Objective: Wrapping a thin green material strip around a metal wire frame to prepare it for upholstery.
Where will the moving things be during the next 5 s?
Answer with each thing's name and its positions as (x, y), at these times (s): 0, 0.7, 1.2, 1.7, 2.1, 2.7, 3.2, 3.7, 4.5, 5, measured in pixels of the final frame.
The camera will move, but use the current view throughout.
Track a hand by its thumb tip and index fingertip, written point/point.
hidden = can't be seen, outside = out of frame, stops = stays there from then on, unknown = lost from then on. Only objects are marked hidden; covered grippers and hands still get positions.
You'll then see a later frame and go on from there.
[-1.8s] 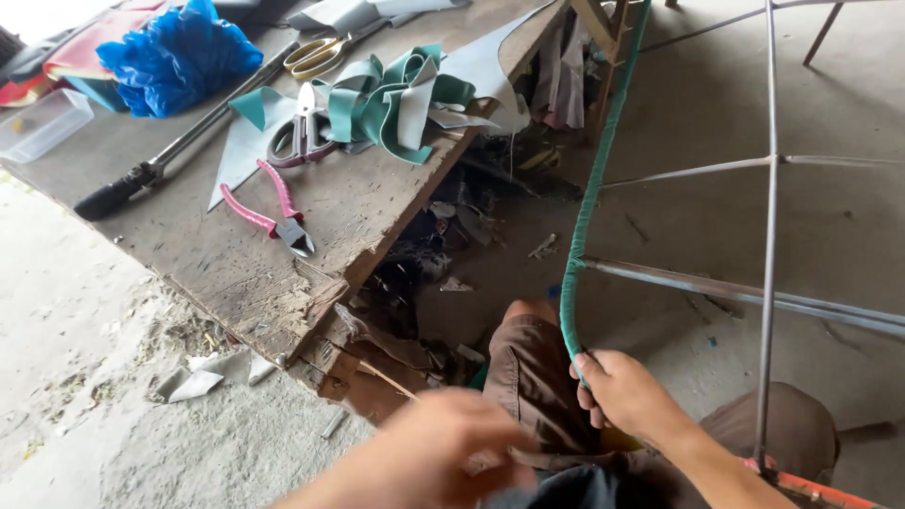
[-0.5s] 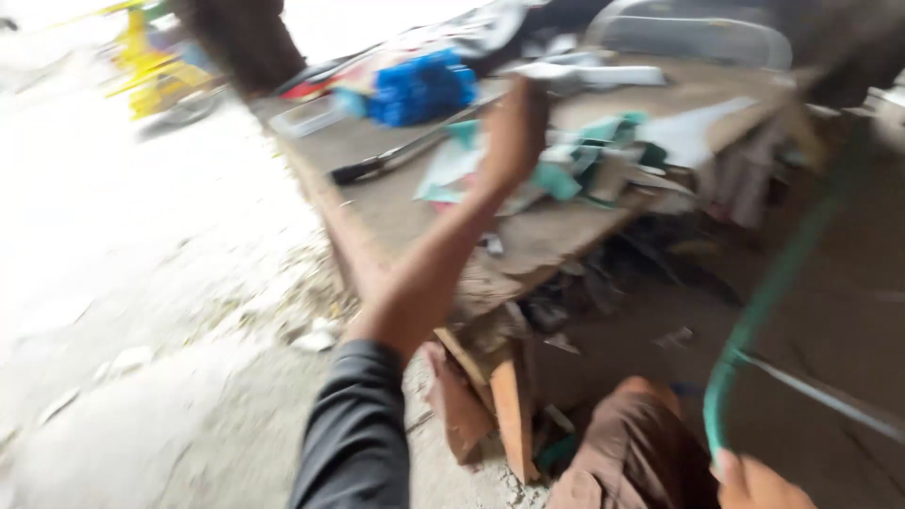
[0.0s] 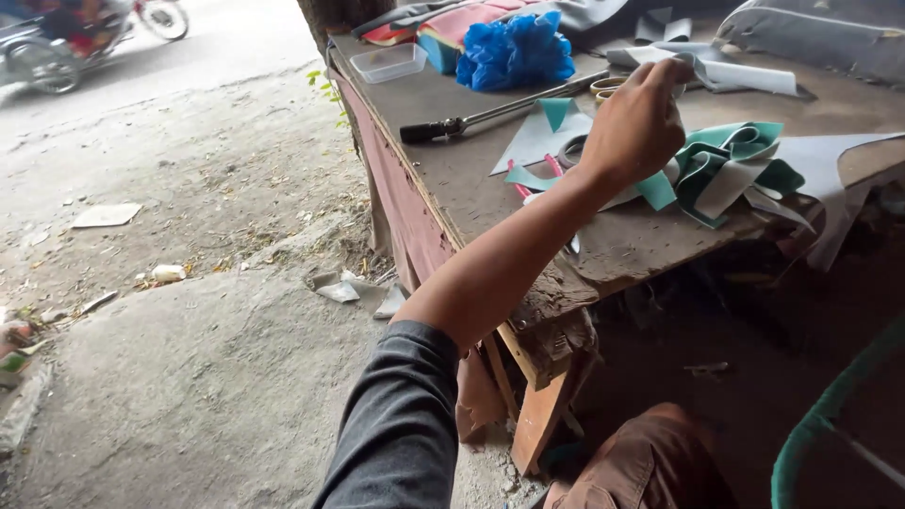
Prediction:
green material strip: (655, 187) (783, 257) outside outside outside outside outside outside outside outside
left hand: (663, 105)/(692, 70) (830, 285)/(839, 243) outside outside outside outside outside (648, 494)/outside outside outside

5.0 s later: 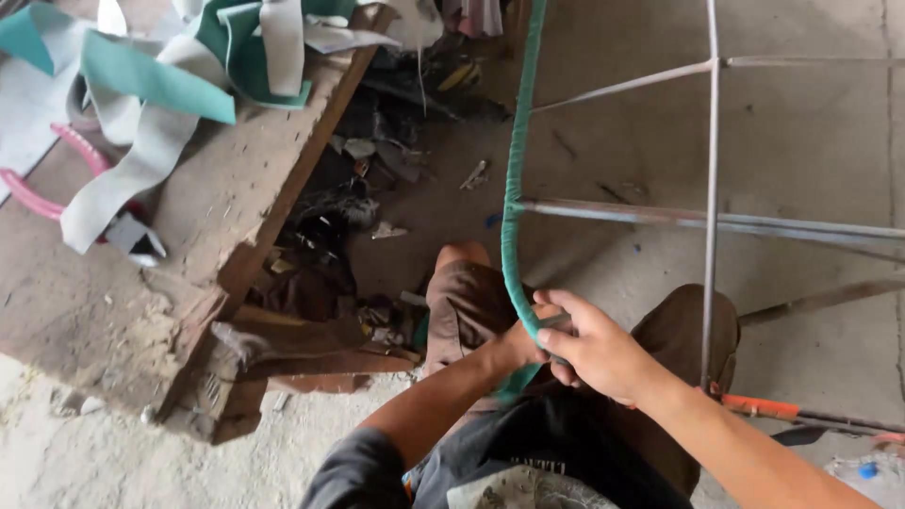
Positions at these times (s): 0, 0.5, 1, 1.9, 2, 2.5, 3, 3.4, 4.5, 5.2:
green material strip: (519, 379) (549, 307) (489, 416) (525, 403) (527, 407) (529, 350) (527, 364) (521, 403) (494, 297) (503, 273)
metal wire frame: (711, 191) (696, 71) (695, 208) (703, 217) (702, 218) (706, 205) (702, 199) (713, 198) (749, 40) (740, 15)
left hand: (584, 330)/(566, 337) (539, 299)/(546, 287) (518, 325)/(513, 327) (537, 333)/(536, 366) (539, 333)/(522, 367) (527, 345)/(536, 380) (518, 378)/(536, 424) (563, 339)/(559, 354) (473, 230)/(465, 237) (491, 261)/(492, 267)
right hand: (540, 335)/(534, 300) (550, 322)/(571, 319) (466, 492)/(467, 433) (597, 399)/(569, 420) (578, 442)/(579, 445) (561, 348)/(575, 372) (553, 345)/(550, 365) (553, 337)/(568, 367) (497, 301)/(508, 311) (493, 303)/(501, 308)

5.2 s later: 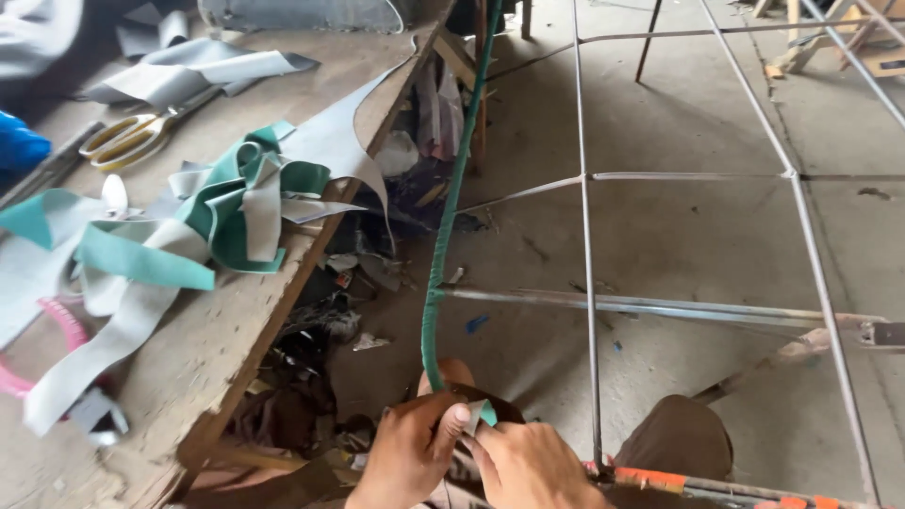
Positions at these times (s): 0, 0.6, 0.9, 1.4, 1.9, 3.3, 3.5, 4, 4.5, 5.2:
green material strip: (479, 414) (469, 418) (476, 416) (458, 473) (453, 481) (475, 455) (477, 431) (445, 496) (503, 399) (473, 438)
metal wire frame: (651, 191) (576, 205) (567, 213) (584, 284) (593, 292) (577, 206) (575, 216) (593, 285) (599, 290) (586, 298)
left hand: (465, 407)/(468, 409) (426, 430)/(419, 414) (444, 404)/(447, 425) (455, 402)/(464, 432) outside (468, 486)/(460, 437) (482, 474)/(464, 457) outside (516, 408)/(512, 396) (415, 410)/(425, 404)
right hand: (472, 447)/(481, 450) (480, 450)/(487, 447) (472, 446)/(479, 437) (469, 452)/(458, 432) (479, 451)/(501, 461) (498, 459)/(494, 451) (501, 456)/(496, 452) (489, 461)/(480, 443) (477, 457)/(489, 436) (486, 458)/(491, 454)

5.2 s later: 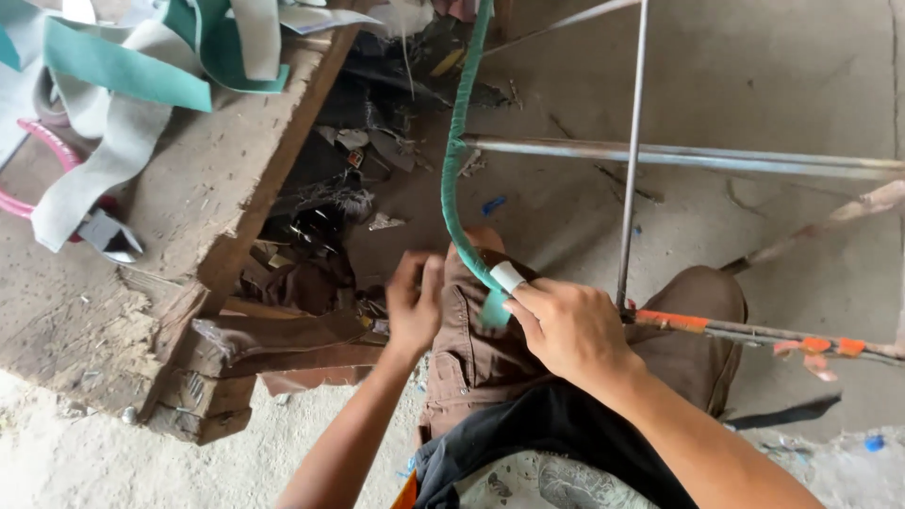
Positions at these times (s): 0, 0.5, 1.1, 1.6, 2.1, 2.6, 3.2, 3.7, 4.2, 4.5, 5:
green material strip: (502, 290) (524, 277) (481, 337) (540, 257) (523, 273) (516, 300) (506, 288) (514, 355) (553, 257) (538, 254) (537, 395)
metal wire frame: (643, 141) (671, 148) (650, 153) (682, 132) (677, 123) (683, 139) (675, 142) (650, 158) (716, 133) (697, 130) (668, 110)
left hand: (443, 262)/(453, 257) (515, 294)/(513, 265) (462, 368)/(455, 418) (560, 232)/(529, 266) (474, 281)/(468, 272) (501, 317)/(503, 345) (517, 293)/(515, 295) (511, 385)/(502, 427) (584, 231)/(570, 239) (554, 220)/(545, 230) (494, 294)/(527, 314)
right hand: (514, 307)/(519, 305) (524, 310)/(522, 304) (534, 314)/(507, 276) (525, 302)/(539, 304) (544, 301)/(535, 309) (551, 306)/(534, 300) (535, 301)/(522, 290) (540, 306)/(534, 299) (547, 296)/(560, 300) (520, 272)/(560, 287) (531, 384)/(504, 344)

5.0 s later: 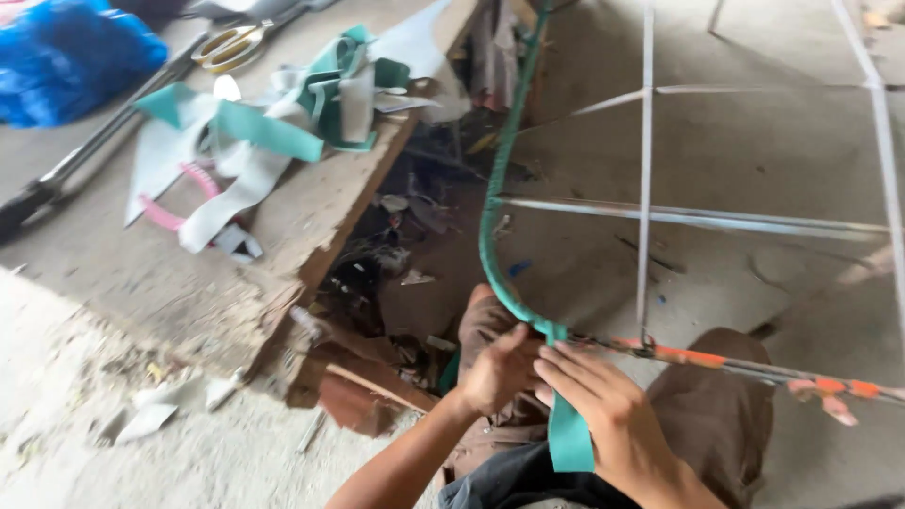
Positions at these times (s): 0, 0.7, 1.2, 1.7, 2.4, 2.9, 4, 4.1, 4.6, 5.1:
green material strip: (567, 417) (553, 369) (561, 335) (586, 299) (583, 323) (566, 332) (575, 356) (574, 352) (580, 355) (560, 355)
metal wire frame: (672, 170) (680, 208) (691, 201) (707, 186) (726, 200) (715, 192) (706, 174) (713, 162) (711, 164) (694, 198)
left hand: (527, 328)/(557, 349) (551, 370)/(548, 418) (579, 353)/(576, 374) (595, 269)/(587, 276) (585, 334)/(576, 313) (551, 332)/(564, 340) (577, 339)/(593, 356) (575, 337)/(593, 352) (578, 335)/(597, 351) (563, 371)/(557, 404)
right hand: (563, 398)/(539, 358) (577, 345)/(578, 328) (581, 341)/(585, 330) (571, 321)/(602, 337) (591, 353)/(582, 338) (627, 359)/(615, 316) (603, 335)/(619, 358) (602, 335)/(611, 353) (607, 336)/(594, 324) (582, 346)/(586, 315)

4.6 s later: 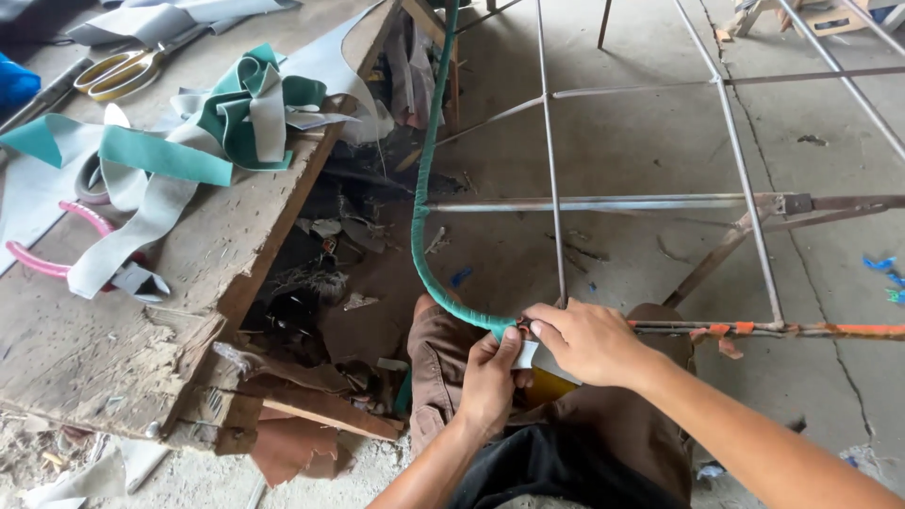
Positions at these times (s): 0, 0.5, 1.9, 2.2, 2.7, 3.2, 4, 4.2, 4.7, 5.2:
green material strip: (518, 345) (499, 349) (530, 302) (522, 306) (509, 340) (546, 369) (547, 288) (543, 293) (533, 357) (531, 348)
metal wire frame: (601, 156) (590, 187) (608, 181) (616, 175) (619, 149) (602, 177) (607, 160) (597, 170) (590, 185) (593, 176)
left hand: (513, 327)/(532, 339) (504, 364)/(503, 397) (532, 317)/(532, 304) (517, 353)/(491, 317) (495, 340)/(496, 365) (568, 395)/(565, 432) (564, 260)/(559, 255) (550, 260)/(551, 256) (532, 333)/(534, 353) (534, 351)/(546, 379)
right hand: (538, 323)/(526, 315) (517, 336)/(516, 306) (537, 331)/(527, 327) (542, 322)/(525, 317) (540, 327)/(525, 317) (539, 327)/(527, 322) (525, 310)/(556, 322) (522, 311)/(555, 337) (533, 370)/(526, 344) (548, 323)/(529, 304)

